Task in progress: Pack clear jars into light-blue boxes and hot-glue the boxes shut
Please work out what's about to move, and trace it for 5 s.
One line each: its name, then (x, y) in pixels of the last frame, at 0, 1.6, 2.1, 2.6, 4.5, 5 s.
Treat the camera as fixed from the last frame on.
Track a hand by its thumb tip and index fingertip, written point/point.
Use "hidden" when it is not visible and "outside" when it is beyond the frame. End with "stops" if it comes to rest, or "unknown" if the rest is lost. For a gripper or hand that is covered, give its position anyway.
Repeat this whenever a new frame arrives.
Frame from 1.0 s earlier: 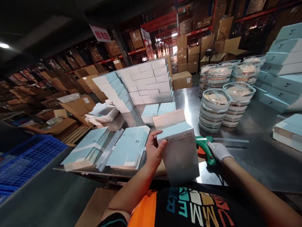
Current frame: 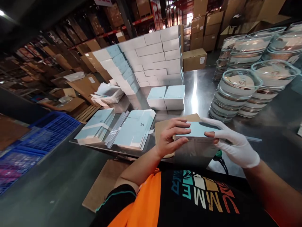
light-blue cardboard box: (196, 139) (179, 107) (197, 133) (187, 138) (189, 140) (186, 139)
clear round jar: (241, 84) (263, 59) (220, 123) (191, 132) hidden hidden
left hand: (189, 141)/(192, 134) (168, 127)/(154, 114) (186, 151)/(178, 136) (183, 147)/(181, 137) (189, 140)/(183, 131) (177, 132)/(173, 126)
right hand: (213, 140)/(204, 136) (274, 62)/(271, 62) (220, 120)/(218, 102) (207, 141)/(203, 124) unknown

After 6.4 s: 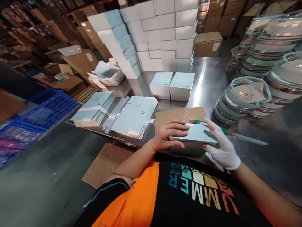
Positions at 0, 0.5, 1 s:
light-blue cardboard box: (194, 137) (197, 142) (198, 124)
left hand: (185, 149)/(190, 134) (185, 151)/(198, 141) (183, 130)/(179, 117)

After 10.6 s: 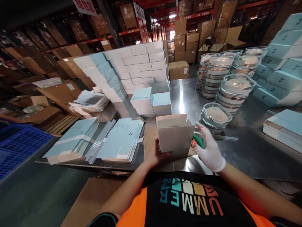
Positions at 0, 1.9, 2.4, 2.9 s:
light-blue cardboard box: (175, 136) (169, 140) (170, 141) (172, 142)
left hand: (168, 151)/(160, 135) (169, 143)/(164, 135) (161, 139)/(160, 132) (165, 144)/(164, 137)

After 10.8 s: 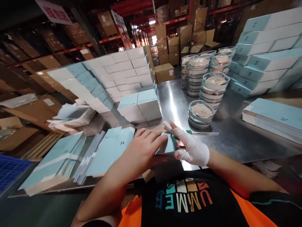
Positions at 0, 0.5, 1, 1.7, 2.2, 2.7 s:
light-blue cardboard box: (163, 150) (177, 110) (193, 113) (162, 134) (168, 142) (165, 151)
clear round jar: (201, 112) (203, 111) (220, 112) (209, 112) (164, 136) (165, 147)
left hand: (163, 156)/(165, 140) (171, 128)/(173, 127) (176, 129)/(177, 121) (151, 155)/(142, 142) (163, 164)/(157, 148) (159, 160)/(157, 151)
right hand: (173, 156)/(169, 121) (202, 115)/(202, 115) (223, 107)/(223, 110) (226, 105)/(231, 105) (184, 132)/(179, 121) (185, 155)/(175, 138)

